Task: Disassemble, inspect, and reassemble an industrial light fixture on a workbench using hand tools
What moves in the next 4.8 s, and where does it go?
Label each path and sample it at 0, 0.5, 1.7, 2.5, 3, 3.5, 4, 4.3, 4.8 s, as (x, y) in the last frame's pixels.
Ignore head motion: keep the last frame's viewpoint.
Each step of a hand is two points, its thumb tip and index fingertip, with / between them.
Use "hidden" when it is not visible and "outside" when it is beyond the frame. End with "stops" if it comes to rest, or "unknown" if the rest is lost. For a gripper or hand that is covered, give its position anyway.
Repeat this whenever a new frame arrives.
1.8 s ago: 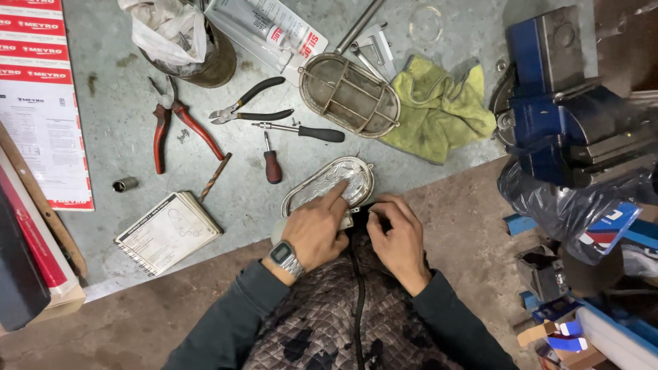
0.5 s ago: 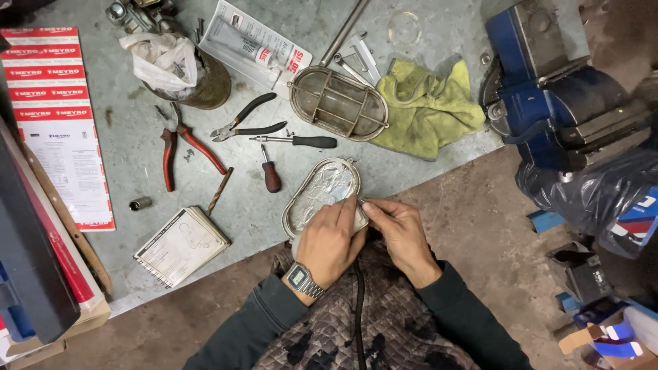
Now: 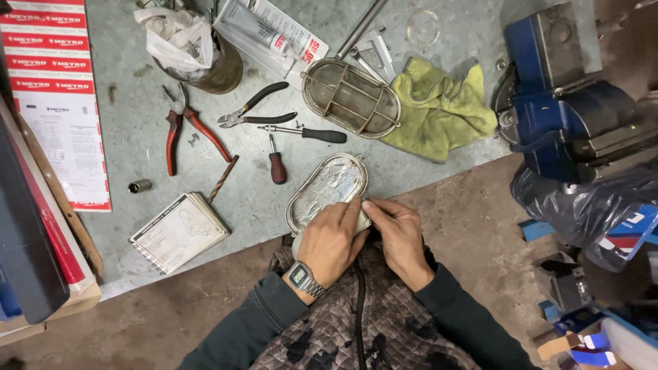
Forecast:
stubby red-handled screwdriver: (277, 163) (277, 163) (372, 162) (372, 178) (364, 174) (354, 167) stops
light bulb with white socket: (327, 234) (310, 246) (317, 209) (345, 184) (345, 180) stops
left hand: (364, 232)/(358, 198) (344, 247)/(340, 215) (332, 213)/(320, 190) (357, 189)/(347, 171) (357, 185)/(346, 169) stops
right hand: (362, 202)/(363, 198) (341, 215)/(348, 213) (358, 184)/(355, 149) (372, 184)/(370, 167) (366, 178)/(359, 160) (363, 177)/(354, 160) (348, 174)/(351, 153) (342, 176)/(363, 157) (342, 174)/(367, 162)

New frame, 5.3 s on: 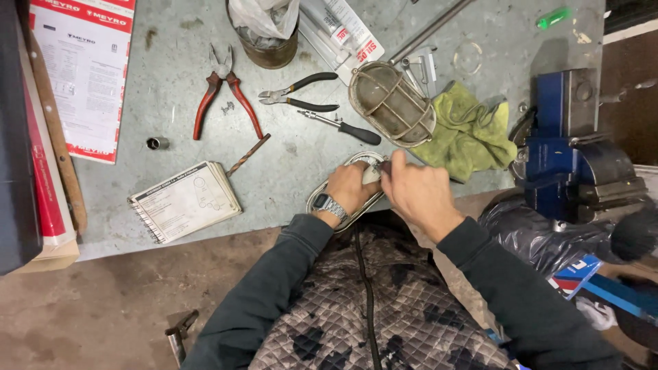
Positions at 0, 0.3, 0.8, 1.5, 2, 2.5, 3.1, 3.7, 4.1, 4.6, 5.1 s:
stubby red-handled screwdriver: (386, 166) (384, 167) (385, 169) (383, 165) (387, 164) (387, 165) (395, 160) (423, 188) (431, 195) (441, 158) (445, 166)
light bulb with white socket: (369, 177) (368, 176) (367, 176) (365, 173) (368, 174) (367, 173) (367, 172) (360, 178) (338, 199) stops
left hand: (377, 183)/(368, 168) (377, 183)/(367, 168) (378, 184)/(366, 168) (374, 183)/(365, 168) (379, 183)/(367, 169) (378, 184)/(368, 168) (378, 184)/(367, 168) (362, 191)/(352, 171) (352, 151)/(350, 139) (372, 63)/(356, 73) (376, 79)/(368, 79)
right hand: (381, 177)/(400, 165) (382, 176)/(400, 163) (381, 180)/(401, 165) (375, 174)/(396, 166) (379, 173)/(405, 166) (380, 176)/(405, 174) (384, 164)/(410, 176) (420, 194)/(423, 181) (416, 191)/(419, 187) (440, 139)/(434, 139) (445, 137)/(439, 141)

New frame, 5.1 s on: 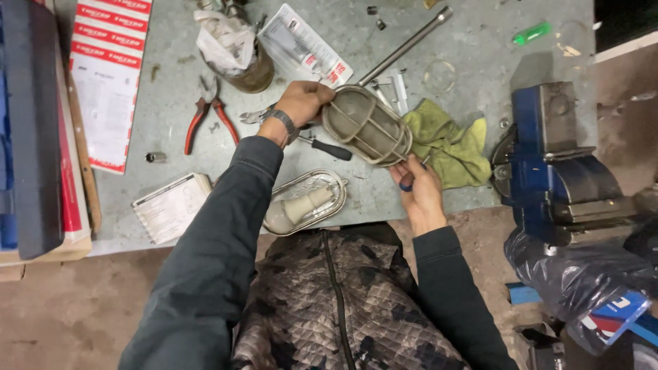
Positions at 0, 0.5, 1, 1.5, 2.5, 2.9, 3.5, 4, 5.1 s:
caged glass lamp cover: (367, 125) (315, 198) (301, 205) (300, 203) (302, 200) (302, 200) (302, 200) (302, 200) (295, 199)
stubby red-handled screwdriver: (411, 179) (392, 195) (369, 178) (365, 182) (381, 166) (380, 156) stops
left hand: (339, 97)/(337, 97) (259, 204)/(261, 199) (259, 223)/(262, 222) (258, 221)/(259, 217) (270, 178)/(271, 173) (315, 128)/(317, 133) (337, 223)/(344, 209) (320, 237)/(320, 225) (323, 200)/(325, 195)
right hand: (411, 151)/(409, 155) (376, 183)/(376, 180) (338, 179)/(341, 181) (339, 180)/(338, 169) (364, 172)/(374, 153) (375, 179)/(380, 163) (342, 224)/(344, 213) (344, 227)/(343, 221) (349, 185)/(345, 180)

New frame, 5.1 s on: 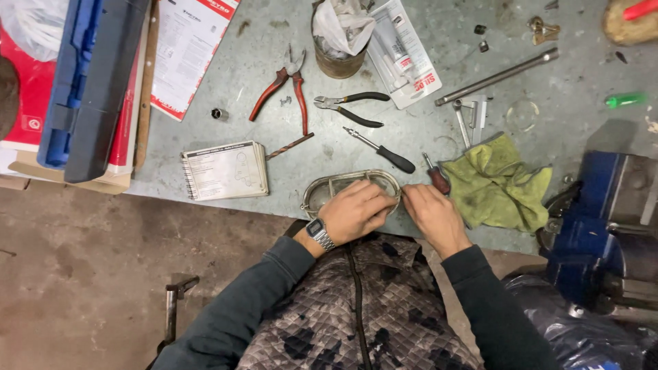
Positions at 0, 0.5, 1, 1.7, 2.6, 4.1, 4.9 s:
stubby red-handled screwdriver: (437, 178) (434, 173) (433, 201) (418, 199) (406, 201) (409, 195) (406, 200)
right hand: (408, 198)/(405, 191) (426, 190)/(445, 183) (438, 211)/(448, 195) (428, 214)/(422, 199) (398, 211)/(426, 206) (410, 204)/(412, 181) (399, 208)/(419, 194)

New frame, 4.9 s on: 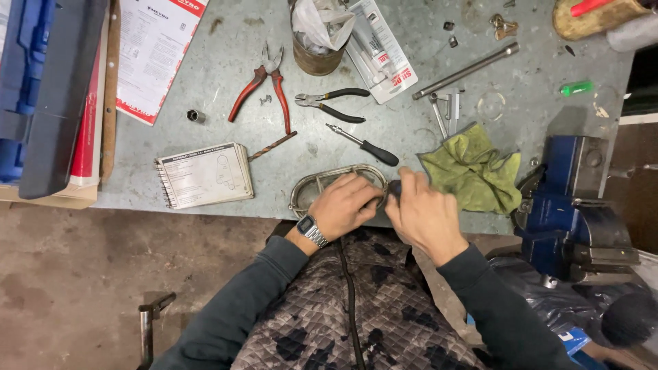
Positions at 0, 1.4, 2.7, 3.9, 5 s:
stubby red-handled screwdriver: (394, 189) (397, 189) (395, 192) (408, 186) (401, 186)
right hand: (389, 197)/(407, 183) (391, 198)/(412, 187) (389, 201)/(408, 192) (397, 190)/(422, 192) (389, 192)/(415, 184)

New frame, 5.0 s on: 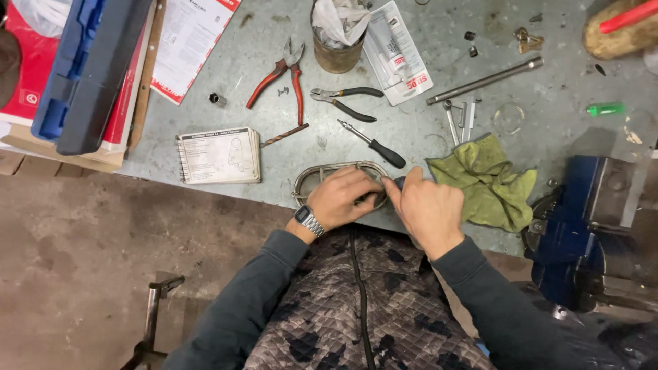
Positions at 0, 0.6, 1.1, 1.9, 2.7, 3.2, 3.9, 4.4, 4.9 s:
caged glass lamp cover: (341, 188) (343, 191) (349, 190) (388, 197) (365, 193) (378, 197) (372, 188) (339, 189) (336, 191)
stubby red-handled screwdriver: (398, 183) (400, 186) (408, 177) (420, 250) (391, 218) (392, 216) (421, 198) (449, 209) (405, 191)
left hand: (375, 192)/(378, 190) (374, 193)/(378, 190) (377, 194)/(382, 191) (400, 235)/(399, 228) (395, 188)/(393, 184) (404, 190)/(403, 184) (378, 213)/(386, 165) (371, 211)/(373, 167) (368, 205)/(372, 166)
right hand: (385, 187)/(413, 183) (389, 190)/(416, 191) (398, 179)/(410, 172) (409, 240)/(409, 234) (390, 217)/(387, 192) (394, 217)/(389, 191) (414, 206)/(419, 207) (443, 207)/(447, 189) (405, 199)/(401, 186)

